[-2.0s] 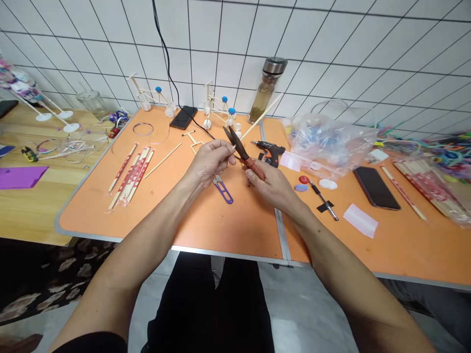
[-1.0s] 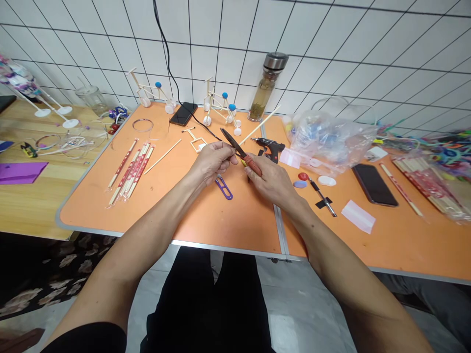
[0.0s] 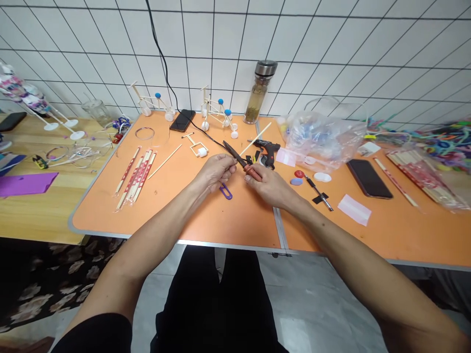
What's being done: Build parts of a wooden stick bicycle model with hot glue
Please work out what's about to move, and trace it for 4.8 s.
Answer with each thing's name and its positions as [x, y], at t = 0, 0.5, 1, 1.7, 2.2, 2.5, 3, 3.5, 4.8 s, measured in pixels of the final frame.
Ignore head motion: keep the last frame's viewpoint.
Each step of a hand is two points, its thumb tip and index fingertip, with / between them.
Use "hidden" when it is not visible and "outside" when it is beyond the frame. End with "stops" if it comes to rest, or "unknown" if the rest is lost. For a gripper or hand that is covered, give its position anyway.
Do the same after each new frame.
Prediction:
red-handled scissors: [242, 163] [246, 178] [246, 182] [268, 194] [258, 194] stops
long wooden stick: [255, 138] [254, 160] [244, 161] [212, 159] [211, 159] [209, 161] [188, 171] [164, 182] [164, 182]
short wooden stick piece: hidden hidden hidden [195, 128] [190, 136] [192, 140] [198, 138] [218, 145] [238, 158]
left hand: [237, 164]/[233, 166] [240, 179]/[238, 177] [239, 185]/[238, 183] [198, 134]/[196, 131] [198, 134]/[190, 132] [200, 137]/[192, 135] [203, 131]/[196, 134] [223, 147]/[216, 149] [233, 165]/[232, 166]
right hand: [247, 177]/[245, 176] [251, 195]/[261, 193] [251, 201]/[260, 199] [271, 203]/[277, 197] [230, 156]/[225, 158] [230, 156]/[227, 158] [221, 165]/[217, 167] [219, 145]/[221, 143] [238, 152]/[241, 156]

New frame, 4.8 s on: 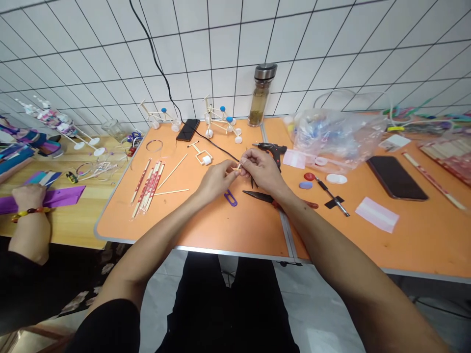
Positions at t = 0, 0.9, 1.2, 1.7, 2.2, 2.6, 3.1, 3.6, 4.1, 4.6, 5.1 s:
short wooden stick piece: [239, 165] [235, 158] [230, 154] [230, 131] [231, 130] hidden hidden hidden hidden hidden hidden
left hand: [235, 172]/[235, 173] [233, 164]/[232, 170] [228, 162]/[230, 164] [233, 168]/[239, 169] [237, 170]/[242, 173] stops
right hand: [238, 159]/[242, 163] [230, 163]/[234, 165] [229, 158]/[230, 161] [232, 127]/[232, 131] stops

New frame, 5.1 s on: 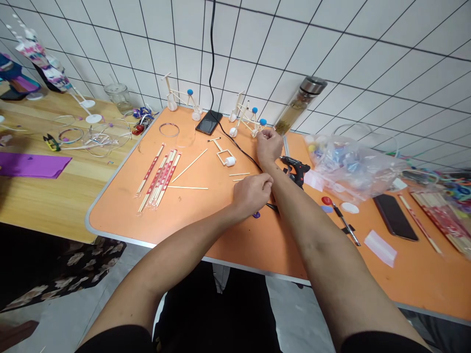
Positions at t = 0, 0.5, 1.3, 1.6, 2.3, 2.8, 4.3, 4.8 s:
red-handled scissors: [274, 208] [274, 208] [274, 208] [274, 208] [274, 208] [274, 208] [279, 176] [273, 176]
short wooden stick piece: hidden hidden hidden hidden [258, 140] [263, 167] [270, 168] [270, 172]
left hand: [266, 183]/[271, 188] [267, 183]/[271, 188] [267, 183]/[273, 189] [267, 183]/[272, 189] [256, 165]/[261, 163] [262, 167]/[264, 168] [279, 169]/[271, 171] [274, 170]/[269, 174]
right hand: [260, 133]/[258, 135] [260, 133]/[258, 134] [260, 133]/[258, 133] [260, 133]/[258, 134] [259, 140]/[257, 143] [260, 171]/[260, 177] [280, 186]/[268, 189] [275, 189]/[265, 183]

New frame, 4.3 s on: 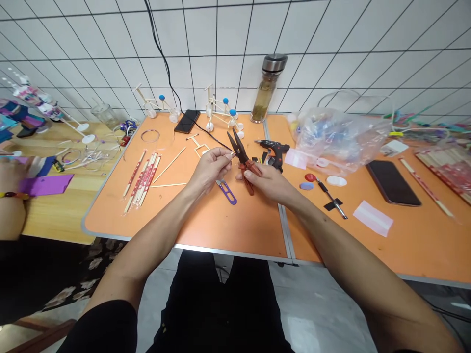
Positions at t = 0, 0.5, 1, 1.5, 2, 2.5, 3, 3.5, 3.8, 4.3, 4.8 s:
red-handled scissors: [245, 162] [239, 163] [239, 163] [241, 166] [249, 173] [274, 199] stops
short wooden stick piece: [230, 155] [232, 159] [233, 164] [234, 165] [238, 172] [232, 166] [225, 160] [246, 159] [243, 158] stops
pair of wooden sticks: [221, 168] [221, 168] [221, 168] [221, 168] [221, 168] [221, 168] [221, 168] [221, 168] [221, 168] [224, 168] [231, 160]
left hand: [238, 154]/[232, 158] [237, 157]/[231, 161] [237, 160]/[230, 163] [237, 162]/[232, 166] [243, 170]/[237, 173] [211, 146]/[209, 147] [234, 151]/[221, 155] [221, 159]/[224, 153] [219, 165]/[219, 168] [219, 167]/[220, 169] [224, 163]/[228, 163]
right hand: [240, 170]/[239, 176] [243, 174]/[237, 170] [244, 174]/[239, 162] [243, 175]/[244, 177] [250, 182]/[257, 187] [275, 208]/[285, 205] [227, 168]/[228, 164] [248, 161]/[241, 149] [245, 164]/[236, 156] [244, 165]/[239, 157] [241, 162]/[237, 161]

